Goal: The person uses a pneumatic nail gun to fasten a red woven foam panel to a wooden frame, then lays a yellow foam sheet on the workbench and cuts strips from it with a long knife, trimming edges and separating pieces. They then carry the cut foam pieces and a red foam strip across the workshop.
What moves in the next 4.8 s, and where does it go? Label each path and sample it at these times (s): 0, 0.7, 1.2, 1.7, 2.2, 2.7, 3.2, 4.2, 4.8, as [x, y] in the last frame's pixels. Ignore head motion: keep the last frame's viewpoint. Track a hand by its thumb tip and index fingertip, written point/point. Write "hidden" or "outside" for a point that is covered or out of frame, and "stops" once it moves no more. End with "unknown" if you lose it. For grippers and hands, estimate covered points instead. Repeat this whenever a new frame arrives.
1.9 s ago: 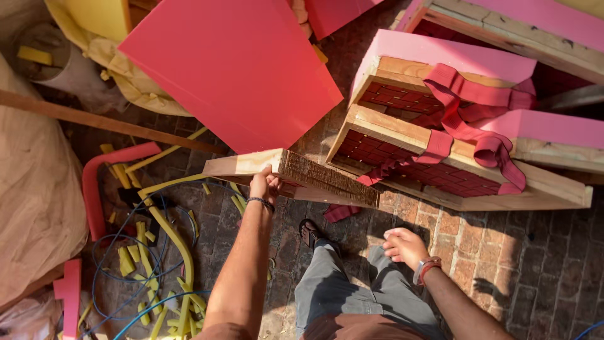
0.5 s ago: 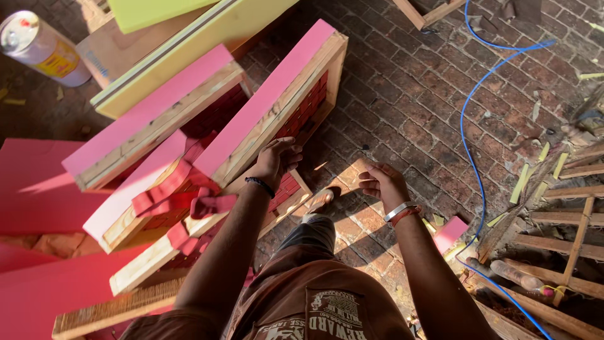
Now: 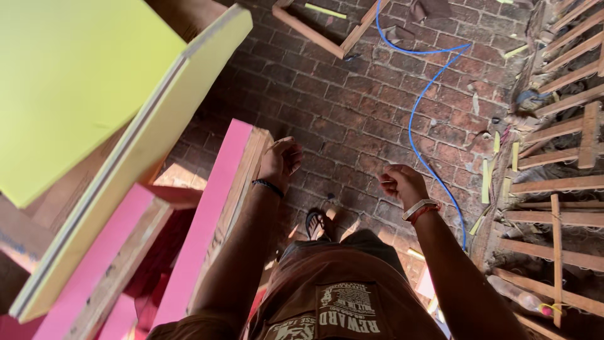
bare rectangular wooden frame: [330, 17] [330, 17] [330, 17] [345, 40] [345, 52] [320, 7] outside outside outside
left hand: [289, 142]/[291, 142] [272, 21]/[275, 11] outside [300, 38]/[302, 38] [304, 44]/[306, 45] [320, 3]/[316, 19] outside outside outside
right hand: [388, 167]/[385, 170] [358, 31]/[358, 35] [340, 22]/[343, 25] [327, 50]/[329, 48] [332, 62]/[333, 64] outside outside outside outside

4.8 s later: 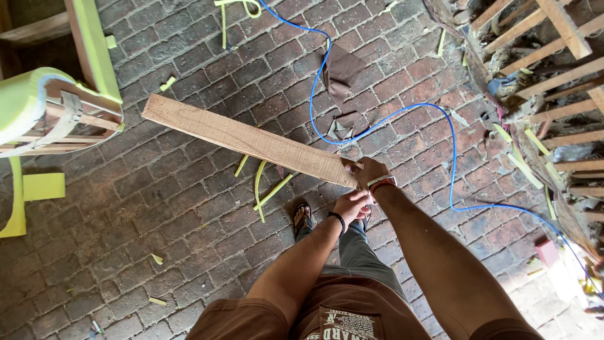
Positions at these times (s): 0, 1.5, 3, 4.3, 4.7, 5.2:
bare rectangular wooden frame: [255, 144] [294, 186] outside outside outside outside
left hand: [373, 193]/[372, 190] [294, 185]/[300, 147] outside outside outside outside
right hand: [346, 165]/[356, 164] [355, 222]/[360, 197] outside outside outside outside

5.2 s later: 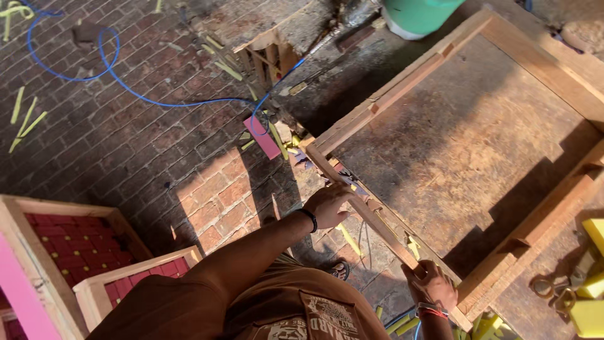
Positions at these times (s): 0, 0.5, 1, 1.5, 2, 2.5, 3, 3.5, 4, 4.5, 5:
bare rectangular wooden frame: [472, 170] [444, 161] [337, 131] hidden hidden hidden hidden hidden hidden hidden hidden
left hand: [347, 213]/[352, 194] [264, 189]/[265, 186] [214, 246]/[213, 244] outside outside outside outside outside [79, 309]/[30, 318] outside [88, 296]/[79, 286]
right hand: [402, 268]/[421, 268] [358, 204]/[367, 192] [273, 199]/[266, 191] [214, 279]/[208, 276] [191, 306]/[185, 301] [169, 304]/[171, 296] [158, 323]/[164, 316] outside [47, 278]/[54, 295] [18, 211]/[27, 215] [96, 256]/[93, 276]

